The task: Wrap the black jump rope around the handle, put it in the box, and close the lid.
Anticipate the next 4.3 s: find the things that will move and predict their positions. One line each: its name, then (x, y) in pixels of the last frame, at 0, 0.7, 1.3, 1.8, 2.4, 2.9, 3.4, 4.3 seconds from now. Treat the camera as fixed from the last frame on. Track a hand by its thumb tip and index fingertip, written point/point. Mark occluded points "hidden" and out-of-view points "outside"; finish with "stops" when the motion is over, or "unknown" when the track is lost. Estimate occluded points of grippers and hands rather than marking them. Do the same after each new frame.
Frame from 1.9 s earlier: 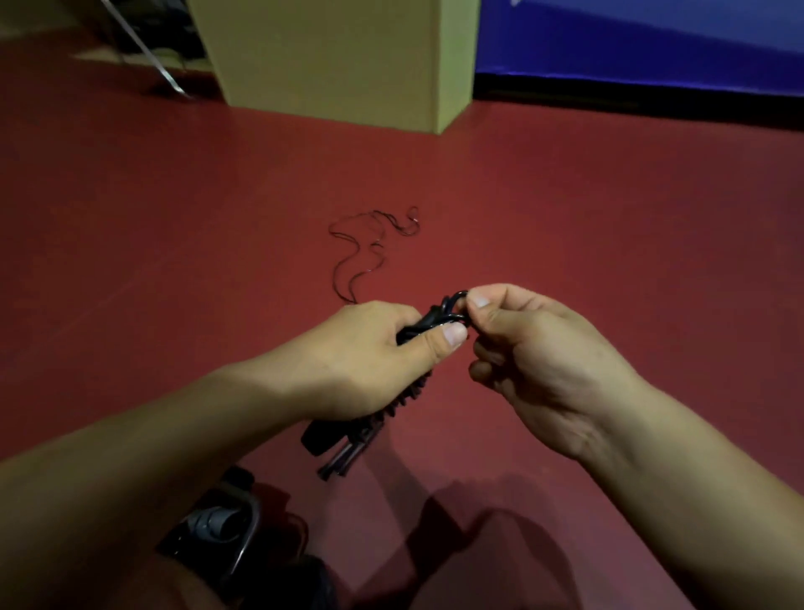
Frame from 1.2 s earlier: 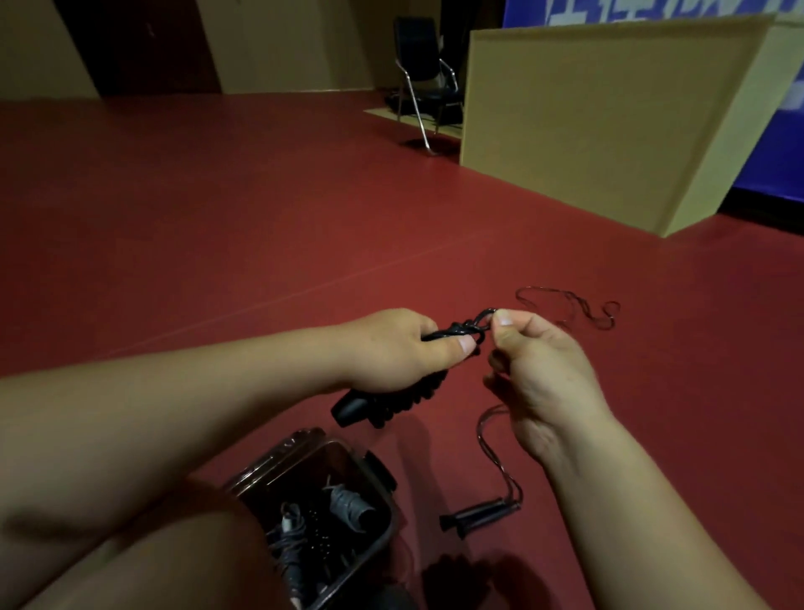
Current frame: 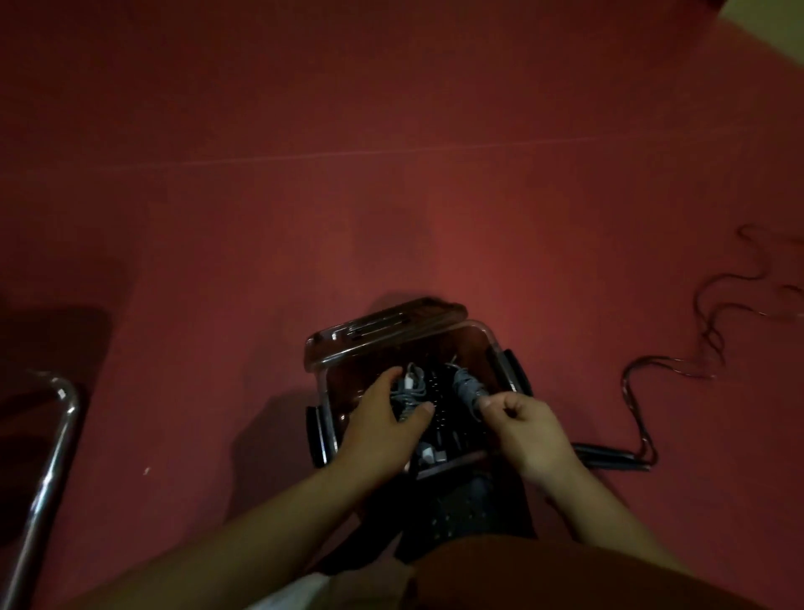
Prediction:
black jump rope with slim handles: (616, 457) (624, 461) (660, 485) outside outside outside outside outside
left hand: (429, 403)/(404, 365) (622, 480)/(603, 461) (660, 506)/(649, 501) outside unknown
right hand: (481, 401)/(483, 428) (704, 541)/(683, 578) (709, 555)/(691, 581) outside unknown

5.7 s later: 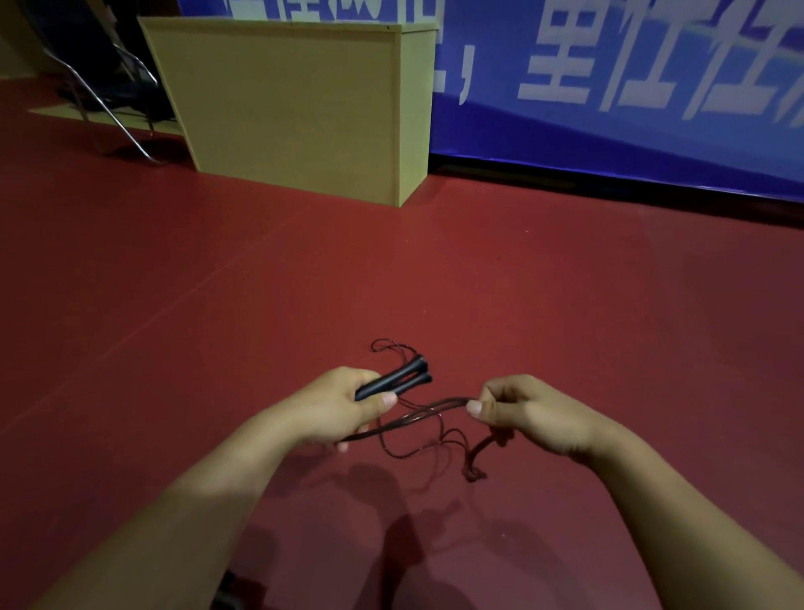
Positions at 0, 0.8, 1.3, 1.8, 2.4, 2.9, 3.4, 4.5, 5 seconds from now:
black jump rope with slim handles: (383, 385) (429, 378) (369, 334) (386, 363) (493, 455) (487, 418) (415, 343) (447, 434) (476, 425)
left hand: (395, 393)/(388, 407) (439, 396)/(442, 404) (384, 339)/(388, 348) (392, 373)/(392, 375) (496, 475)/(477, 473) (488, 440)/(495, 434) (420, 350)/(425, 362) (448, 452)/(425, 445) (485, 445)/(468, 449)
right hand: (462, 404)/(494, 425) (467, 366)/(472, 369) (452, 381)/(455, 385) (441, 401)/(445, 414) (483, 372)/(493, 366) (478, 398)/(481, 404) (453, 372)/(455, 408) (465, 371)/(470, 385) (463, 383)/(474, 390)

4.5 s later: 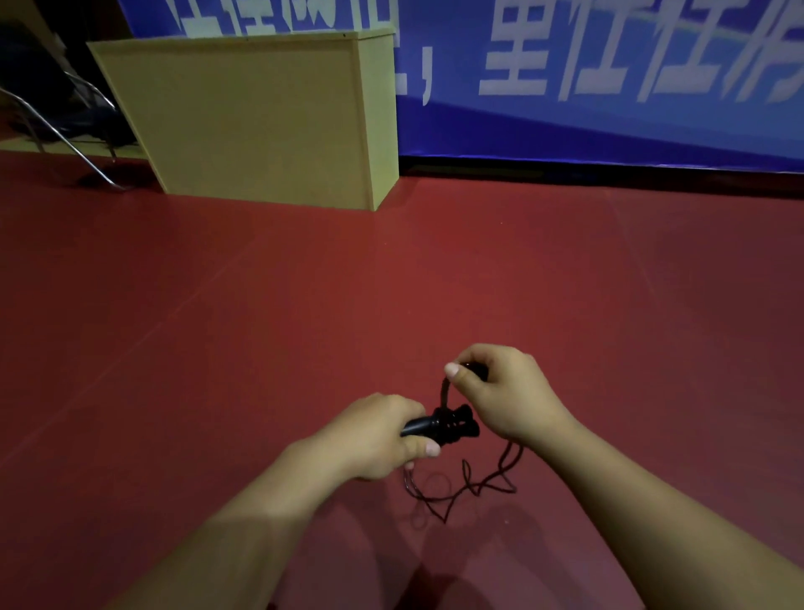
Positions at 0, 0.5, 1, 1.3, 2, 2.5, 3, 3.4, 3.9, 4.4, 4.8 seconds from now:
black jump rope with slim handles: (436, 426) (462, 414) (404, 337) (384, 332) (370, 349) (447, 409) (475, 407) (415, 344) (376, 330) (359, 329) (368, 358)
left hand: (439, 444)/(416, 441) (471, 432)/(456, 438) (406, 344)/(407, 368) (384, 353)/(394, 354) (363, 364)/(360, 367) (438, 429)/(431, 425) (460, 429)/(452, 432) (414, 366)/(420, 372) (371, 352)/(378, 364) (353, 347)/(352, 358) (360, 375)/(347, 381)
right hand: (447, 364)/(454, 376) (446, 374)/(458, 381) (436, 372)/(444, 397) (435, 374)/(442, 394) (415, 385)/(447, 408) (466, 339)/(470, 361) (454, 371)/(464, 368) (424, 372)/(438, 399) (424, 382)/(441, 386) (433, 371)/(455, 398) (415, 386)/(447, 406)

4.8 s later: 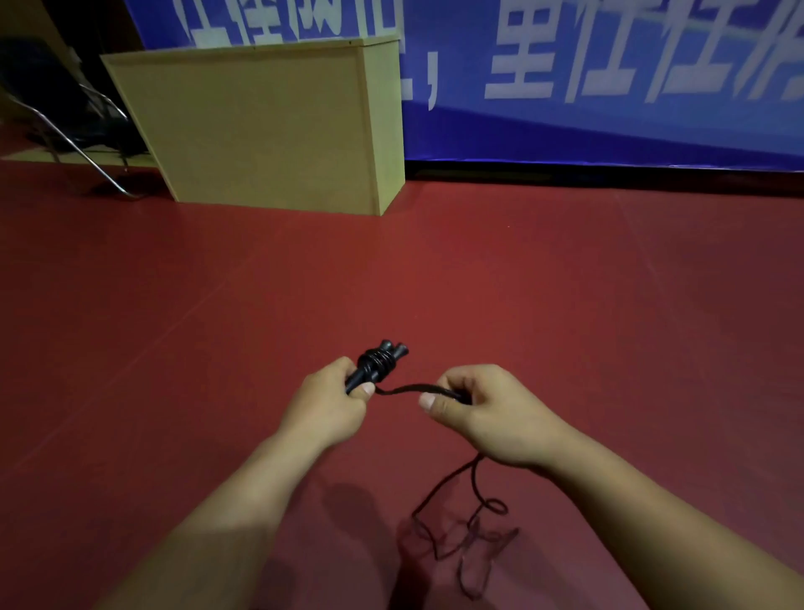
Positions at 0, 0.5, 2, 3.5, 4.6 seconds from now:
black jump rope with slim handles: (373, 366) (453, 439) (398, 340) (464, 434) (375, 336)
left hand: (366, 383)/(352, 390) (440, 452)/(428, 450) (392, 365)/(383, 371) (446, 454)/(444, 450) (374, 344)/(374, 367)
right hand: (421, 396)/(454, 417) (468, 355)/(469, 362) (428, 392)/(422, 401) (448, 377)/(464, 374) (430, 412)/(443, 417)

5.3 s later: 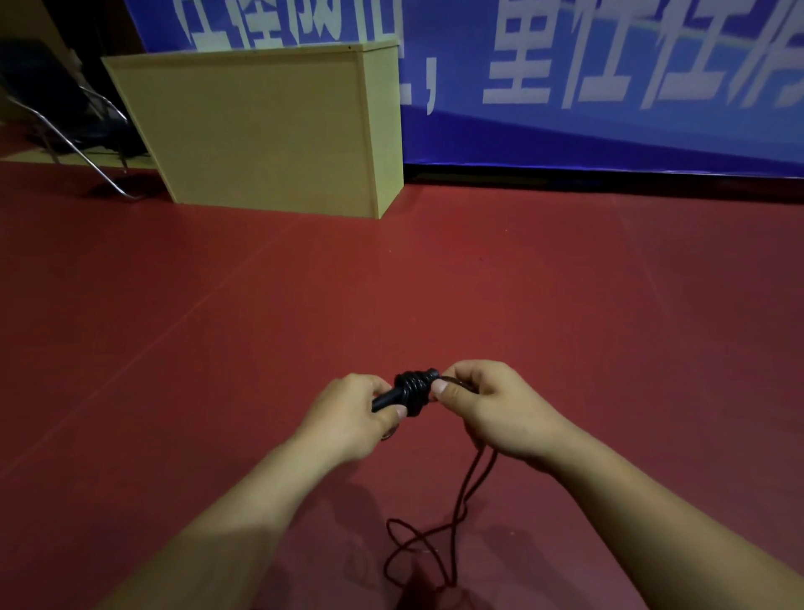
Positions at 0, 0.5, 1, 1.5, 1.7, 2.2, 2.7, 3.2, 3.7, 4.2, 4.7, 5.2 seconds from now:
black jump rope with slim handles: (407, 392) (453, 430) (480, 415) (426, 348) (410, 345) (387, 349) (401, 359) (446, 414) (480, 435) (455, 364) (406, 334) (387, 350)
left hand: (402, 405)/(392, 405) (430, 441)/(434, 425) (449, 439)/(452, 427) (413, 378)/(412, 376) (401, 371)/(397, 370) (383, 367)/(368, 369) (393, 377)/(378, 377) (434, 428)/(417, 413) (455, 445)/(451, 437) (434, 389)/(433, 387) (399, 360)/(393, 363) (377, 367)/(367, 372)
right hand: (433, 382)/(437, 402) (449, 379)/(460, 396) (455, 379)/(469, 381) (425, 403)/(458, 426) (416, 411)/(427, 416) (426, 397)/(445, 413) (434, 392)/(462, 412) (449, 378)/(452, 378) (465, 383)/(471, 377) (452, 383)/(452, 388) (420, 394)/(423, 395) (431, 382)/(450, 423)

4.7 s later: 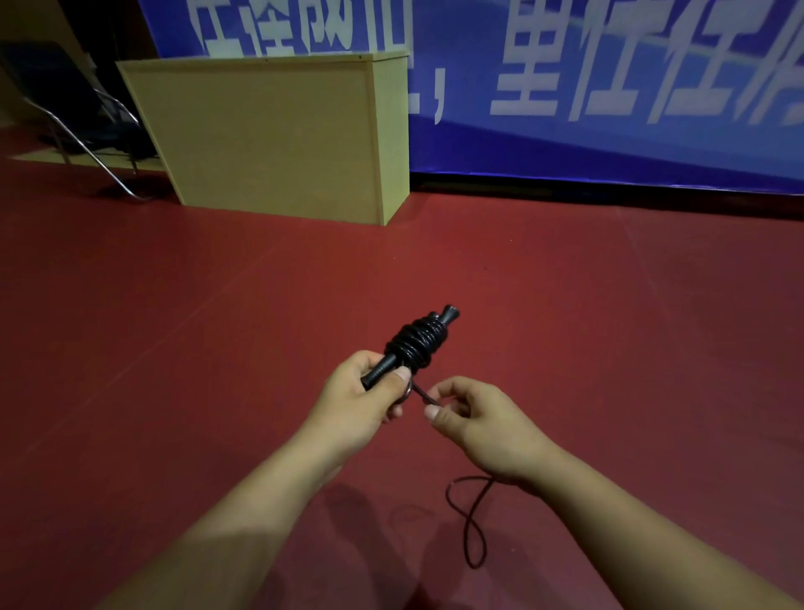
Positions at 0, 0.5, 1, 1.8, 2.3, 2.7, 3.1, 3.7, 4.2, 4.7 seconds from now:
black jump rope with slim handles: (412, 346) (392, 361) (411, 405) (484, 458) (438, 359) (423, 365) (402, 367) (404, 368) (446, 443) (470, 456)
left hand: (404, 372)/(398, 375) (381, 377)/(370, 383) (392, 418)/(381, 414) (445, 454)/(453, 452) (413, 381)/(419, 383) (404, 381)/(402, 390) (389, 381)/(375, 390) (386, 385)/(374, 386) (418, 442)/(420, 432) (434, 442)/(439, 441)
right hand: (424, 407)/(427, 408) (435, 395)/(454, 437) (448, 379)/(460, 408) (464, 383)/(471, 392) (433, 407)/(447, 409) (427, 441)/(436, 447) (435, 426)/(444, 437) (447, 400)/(424, 394) (450, 403)/(441, 399) (452, 393)/(455, 399)

